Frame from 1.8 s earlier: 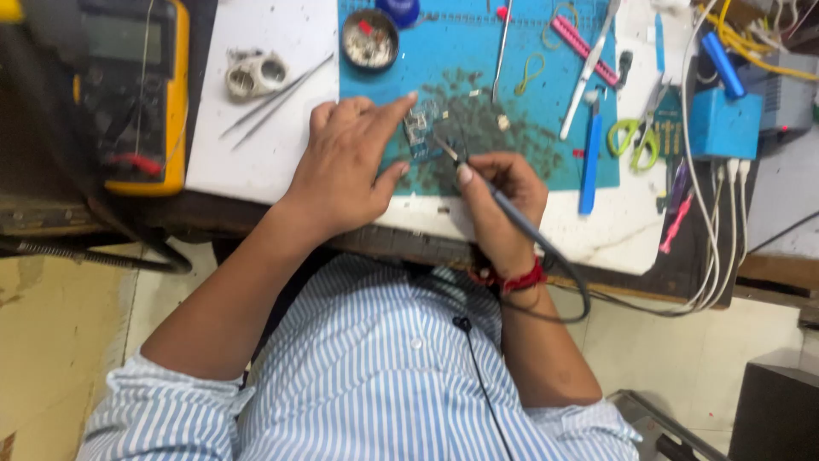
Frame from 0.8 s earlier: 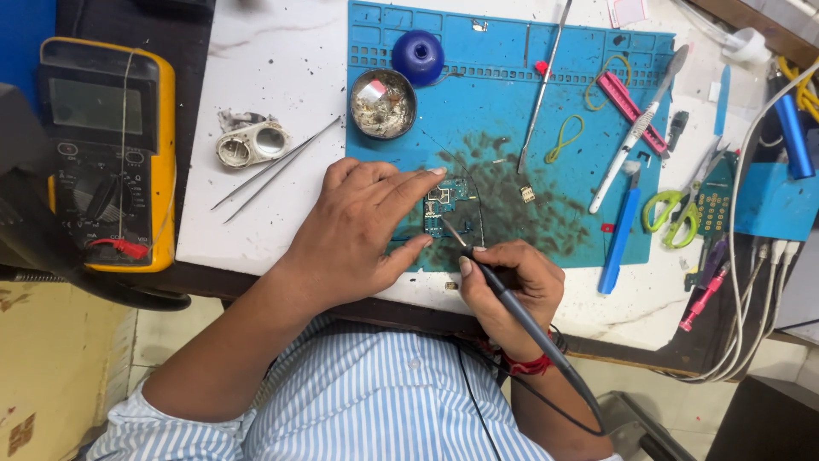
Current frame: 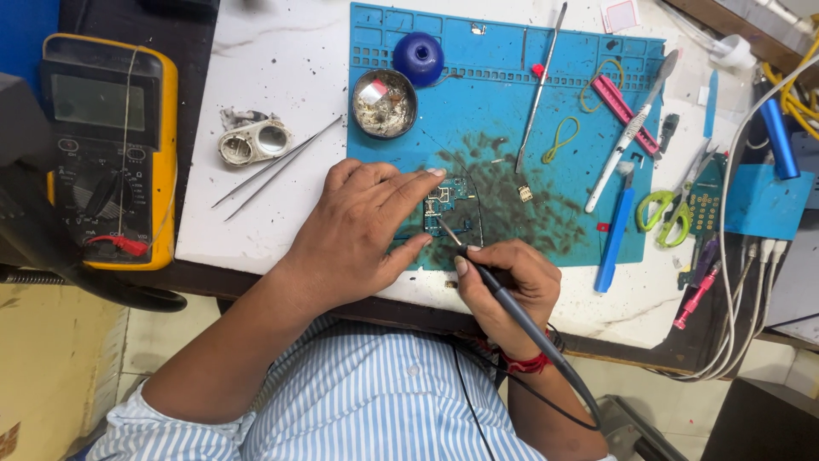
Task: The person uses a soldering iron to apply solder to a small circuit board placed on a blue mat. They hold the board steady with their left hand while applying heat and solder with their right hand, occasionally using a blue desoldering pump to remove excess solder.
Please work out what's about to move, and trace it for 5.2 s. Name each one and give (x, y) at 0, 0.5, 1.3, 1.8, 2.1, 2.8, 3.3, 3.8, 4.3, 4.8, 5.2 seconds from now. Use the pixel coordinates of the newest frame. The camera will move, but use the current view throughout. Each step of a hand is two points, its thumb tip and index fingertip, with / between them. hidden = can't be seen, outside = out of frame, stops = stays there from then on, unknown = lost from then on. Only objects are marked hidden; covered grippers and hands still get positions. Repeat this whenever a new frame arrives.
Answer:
soldering iron: (507, 302) (507, 304) (502, 308) (784, 313) (756, 295) (699, 259) (513, 304) (510, 304) (508, 303) (504, 308) (504, 311)
small blue-green circuit board: (447, 207) (446, 208) (449, 213) (480, 210) (480, 210) (480, 210) (472, 205) stops
left hand: (426, 242)/(434, 168) (427, 244)/(434, 171) (425, 248)/(434, 177) (401, 262)/(375, 188) (405, 209)/(376, 139) (465, 248)/(452, 180) (444, 246)/(449, 177) (444, 242)/(447, 176) (441, 244)/(447, 176) stops
right hand: (463, 261)/(472, 252) (461, 261)/(470, 252) (457, 268)/(466, 257) (629, 273)/(624, 247) (790, 286)/(784, 245) (676, 269)/(651, 213) (471, 268)/(481, 257) (467, 266)/(478, 252) (464, 267)/(475, 252) (463, 269)/(475, 256) (466, 268)/(478, 259)

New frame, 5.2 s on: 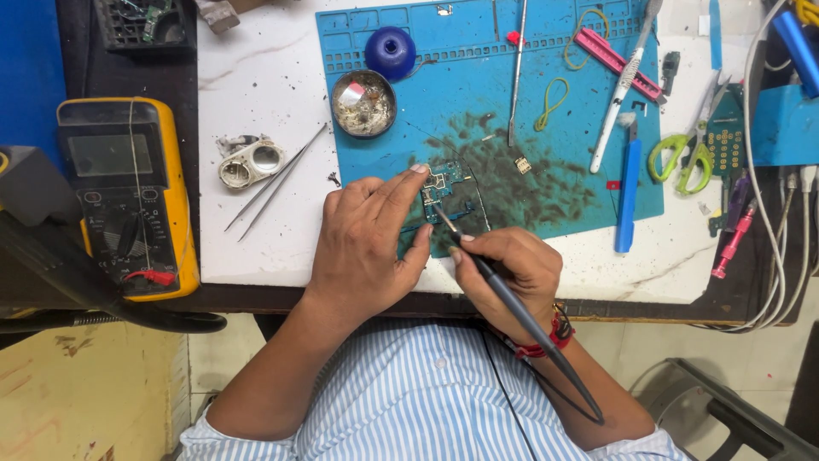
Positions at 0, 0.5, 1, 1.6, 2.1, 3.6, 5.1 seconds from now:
soldering iron: (503, 291) (507, 290) (508, 290) (517, 282) (522, 283) (581, 267) (528, 266)
left hand: (426, 234)/(420, 168) (427, 233)/(419, 168) (428, 230)/(421, 167) (431, 228)/(413, 167) (428, 229)/(410, 176) (430, 228)/(411, 169) (394, 159)/(359, 90)
right hand: (460, 252)/(470, 242) (462, 249)/(473, 239) (465, 250)/(474, 241) (479, 245)/(491, 233) (487, 249)/(493, 225) (559, 227)/(565, 189) (481, 229)/(488, 219)

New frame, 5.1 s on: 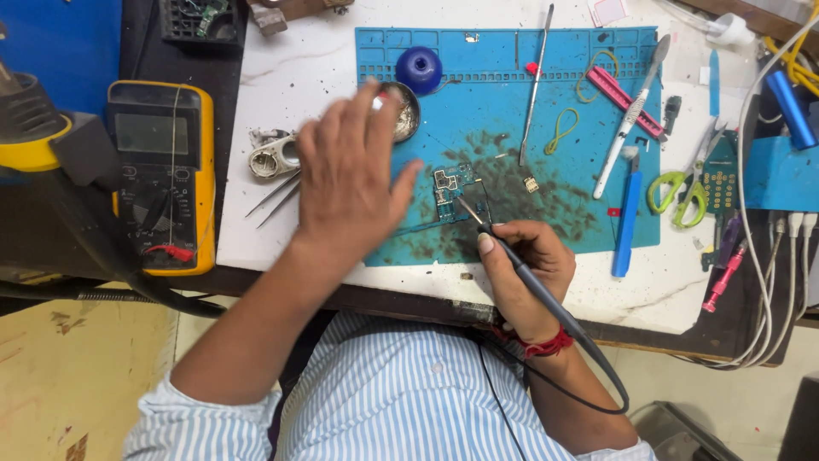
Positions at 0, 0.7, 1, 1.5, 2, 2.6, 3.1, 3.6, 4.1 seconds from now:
soldering iron: (530, 278) (540, 289) (538, 281) (537, 285) (531, 288) (512, 293) (510, 294) (506, 298) (501, 300)
round blue desoldering wick spool: (418, 69) (426, 63) (403, 119) (413, 194) (429, 220) (432, 226) (434, 226) (433, 225) (422, 217)
left hand: (413, 166)/(389, 100) (427, 100)/(415, 52) (411, 139)/(398, 100) (424, 215)/(419, 173) (417, 233)/(424, 210) (418, 237)/(428, 217) (418, 237)/(428, 218) (418, 235)/(429, 219) (414, 234)/(413, 206)
right hand: (488, 239)/(496, 230) (496, 245)/(505, 233) (499, 244)/(509, 231) (497, 245)/(509, 232) (492, 247)/(504, 236) (472, 255)/(485, 244) (470, 256)/(483, 245) (465, 254)/(480, 244) (462, 255)/(475, 247)

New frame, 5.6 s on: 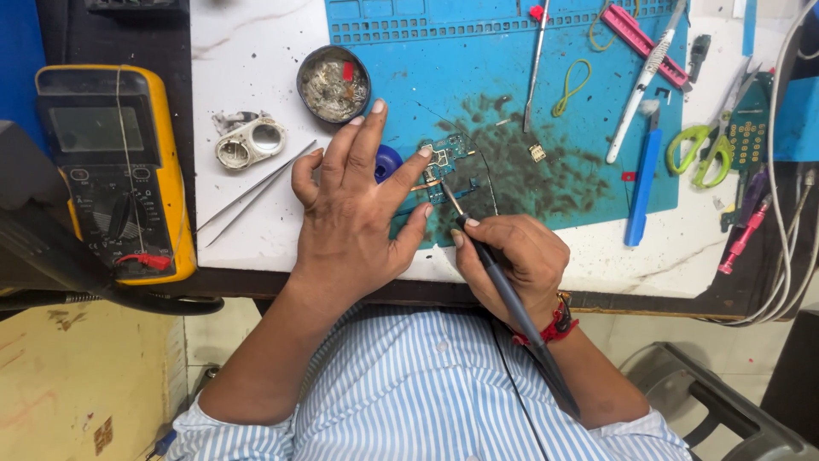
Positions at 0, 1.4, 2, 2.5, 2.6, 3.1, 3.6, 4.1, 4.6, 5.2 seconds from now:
right hand: (460, 234)/(473, 226) (456, 237)/(469, 230) (456, 239)/(469, 229) (455, 239)/(467, 229) (456, 238)/(466, 229) (452, 242)/(463, 231) (449, 243)/(460, 231) stops

